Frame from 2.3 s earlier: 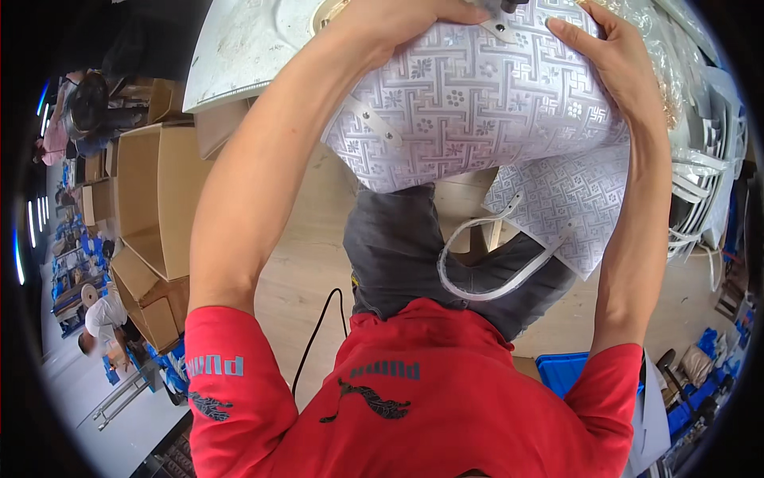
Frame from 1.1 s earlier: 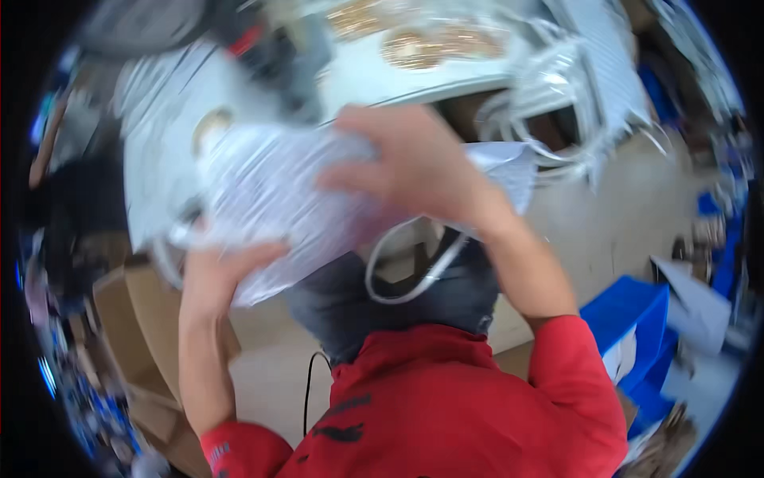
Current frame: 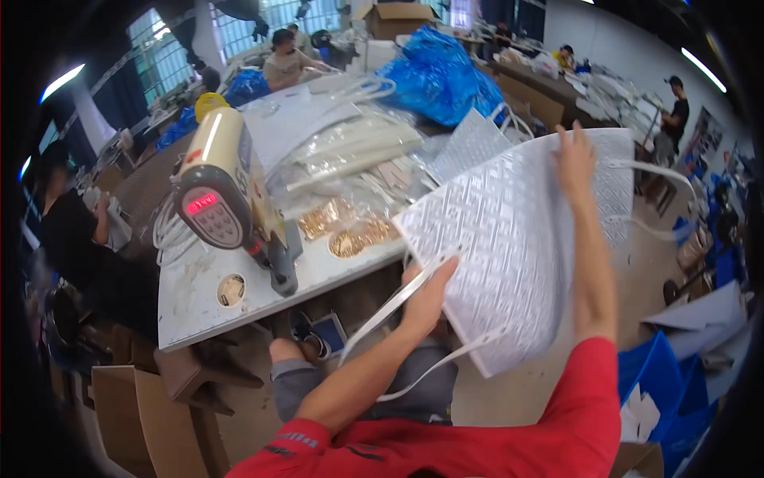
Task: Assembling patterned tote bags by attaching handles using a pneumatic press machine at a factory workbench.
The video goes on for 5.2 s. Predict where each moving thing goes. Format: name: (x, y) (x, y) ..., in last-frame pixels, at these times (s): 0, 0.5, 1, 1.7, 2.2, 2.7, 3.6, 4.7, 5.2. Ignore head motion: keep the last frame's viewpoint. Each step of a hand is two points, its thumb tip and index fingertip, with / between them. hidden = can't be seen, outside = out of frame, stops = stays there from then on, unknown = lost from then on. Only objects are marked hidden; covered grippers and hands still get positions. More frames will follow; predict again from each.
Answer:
silver patterned bag panel with handles: (519, 239) (488, 180) stops
silver patterned bag panel with handles: (284, 122) (284, 122) (284, 122) (217, 174) (221, 62) hidden (225, 422) (300, 378) (304, 375)
left hand: (456, 266)/(455, 258) (444, 268)/(444, 255) (163, 251)/(168, 251) (203, 201)/(206, 200) (126, 52)/(128, 53) unknown
right hand: (558, 151)/(562, 131) (489, 353)/(488, 346) (307, 347)/(315, 339) (493, 349)/(492, 349) (423, 270)/(421, 265) (181, 285)/(151, 318) (229, 410)/(213, 379) (403, 383)/(407, 370) (305, 330)/(301, 332)

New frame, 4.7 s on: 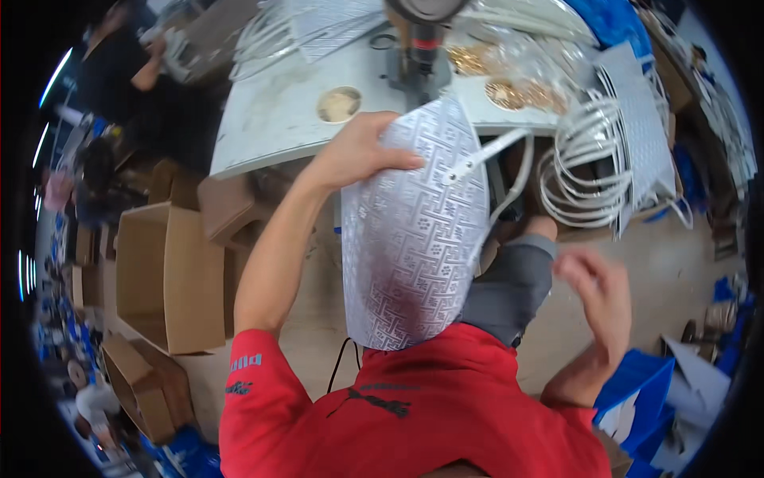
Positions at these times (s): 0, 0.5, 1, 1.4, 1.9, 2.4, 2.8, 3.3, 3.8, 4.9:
silver patterned bag panel with handles: (408, 227) (417, 212) (419, 198) (408, 187) (405, 188) (407, 188) (409, 189) (418, 187) (423, 187) (415, 189)
left hand: (419, 167)/(416, 142) (407, 165)/(404, 147) (404, 130)/(397, 130) (391, 88)/(388, 94) (391, 90)/(390, 97) (389, 95)/(383, 101) (389, 96)/(381, 103) (394, 106)/(391, 115) (395, 122)/(382, 133) (381, 79)/(375, 86)
right hand: (562, 269)/(561, 255) (459, 167)/(444, 169) (450, 132)/(449, 148) (435, 86)/(441, 100) (436, 90)/(442, 102) (439, 93)/(445, 107) (448, 96)/(448, 111) (446, 114)/(435, 121) (457, 133)/(452, 128) (434, 89)/(436, 86)

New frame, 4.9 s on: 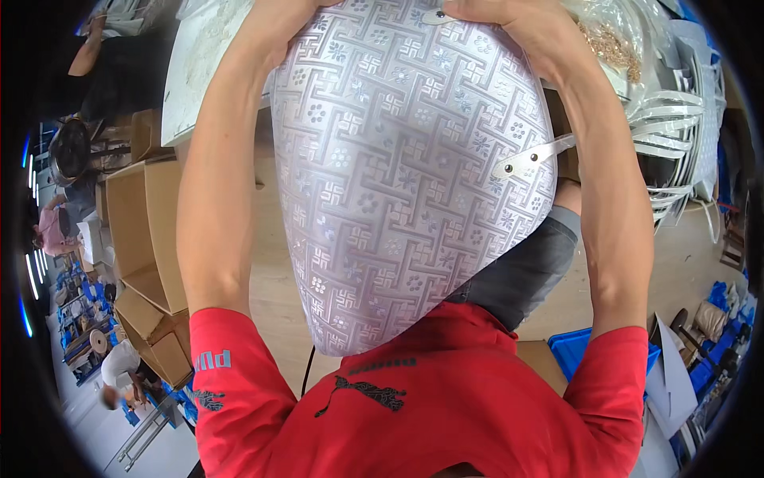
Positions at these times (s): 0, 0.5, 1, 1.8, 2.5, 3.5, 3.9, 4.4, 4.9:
silver patterned bag panel with handles: (406, 167) (423, 155) (408, 144) (395, 225) (143, 187) (397, 418) (369, 274) (385, 264) (384, 255)
left hand: outside/(348, 0) (438, 52)/(417, 3) (441, 59)/(401, 2) (404, 141)/(383, 13) unknown
right hand: (449, 7)/(453, 1) outside (485, 13)/(481, 35) (451, 96)/(454, 116) (617, 55)/(581, 13) unknown

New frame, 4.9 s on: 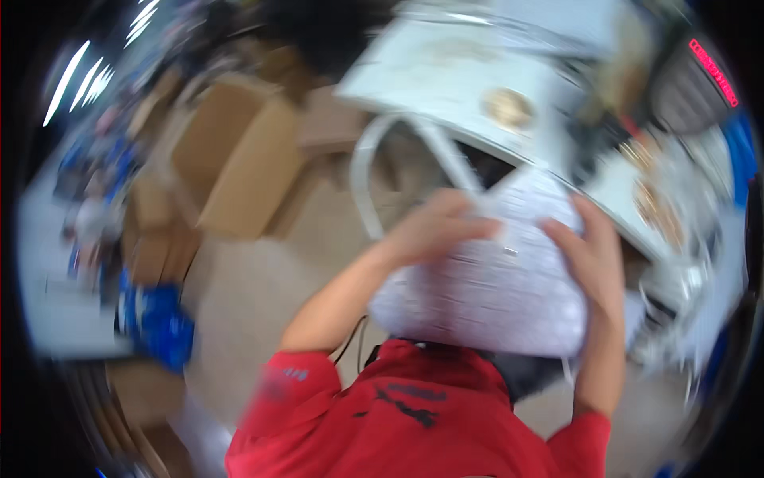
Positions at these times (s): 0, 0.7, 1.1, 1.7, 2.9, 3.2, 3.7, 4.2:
silver patterned bag panel with handles: (495, 281) (559, 234) (561, 227) (556, 228) (516, 283) (510, 283) (535, 243) (563, 228)
left hand: (499, 231)/(489, 235) (599, 164)/(585, 158) (599, 165)/(577, 155) (588, 149)/(577, 152) (537, 261)/(550, 232) (535, 260)/(546, 226) (552, 190)/(551, 170) (592, 150)/(586, 140)
right hand: (550, 227)/(556, 209) (619, 182)/(618, 184) (622, 181)/(622, 181) (617, 183)/(619, 182) (588, 238)/(589, 213) (583, 235)/(586, 207) (585, 210)/(588, 213) (625, 177)/(627, 177)

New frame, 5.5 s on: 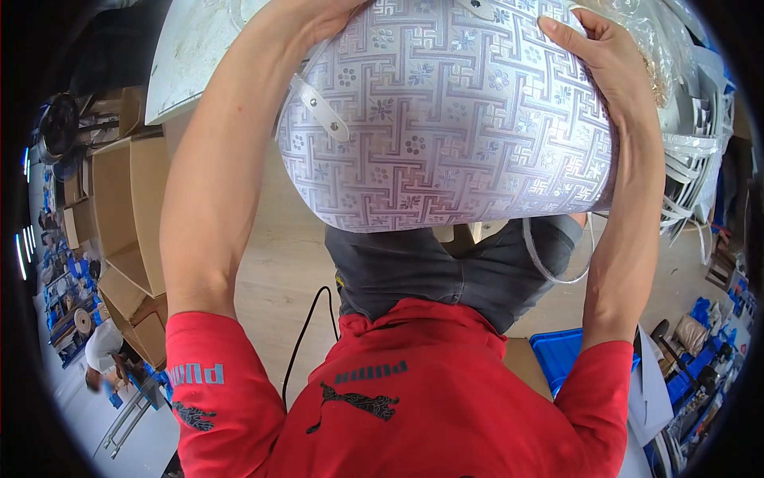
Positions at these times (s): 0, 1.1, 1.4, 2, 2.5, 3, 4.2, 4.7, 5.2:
silver patterned bag panel with handles: (448, 125) (231, 370) (220, 311) (276, 134) (268, 168) (234, 337) (414, 142) stops
left hand: outside (238, 386)/(195, 339) (181, 352)/(164, 324) (139, 305)/(130, 278) (149, 284)/(147, 265) (182, 307)/(148, 293) outside outside outside
right hand: (548, 24)/(560, 38) (595, 232)/(594, 183) (611, 192)/(601, 119) (562, 109)/(565, 97) (526, 112)/(527, 83) (410, 352)/(399, 361) (492, 7)/(501, 35) outside/(503, 16) outside/(500, 27)

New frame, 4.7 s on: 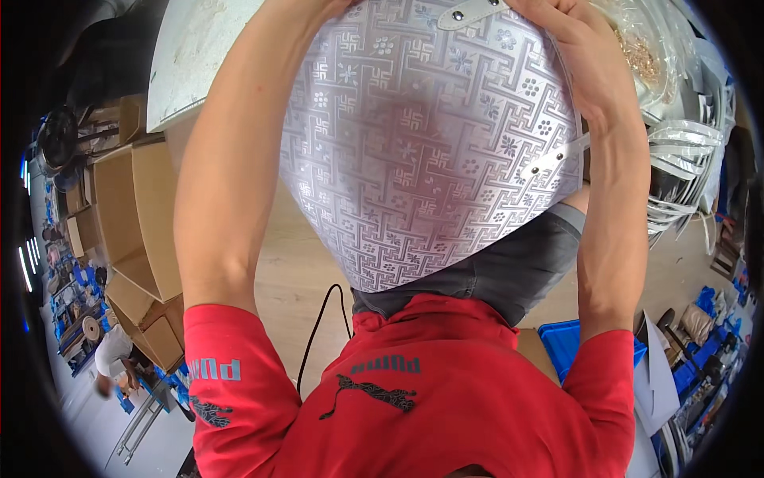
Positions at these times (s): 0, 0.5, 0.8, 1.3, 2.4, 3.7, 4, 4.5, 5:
silver patterned bag panel with handles: (424, 143) (423, 140) (415, 135) (420, 141) (424, 142) (447, 171) (440, 153) (436, 154) (439, 148)
right hand: outside/(514, 16) outside/(511, 27) outside/(508, 27) (496, 3)/(515, 35) (520, 46)/(525, 78) (526, 54)/(519, 46) (504, 17)/(505, 11) (492, 6)/outside (510, 3)/outside

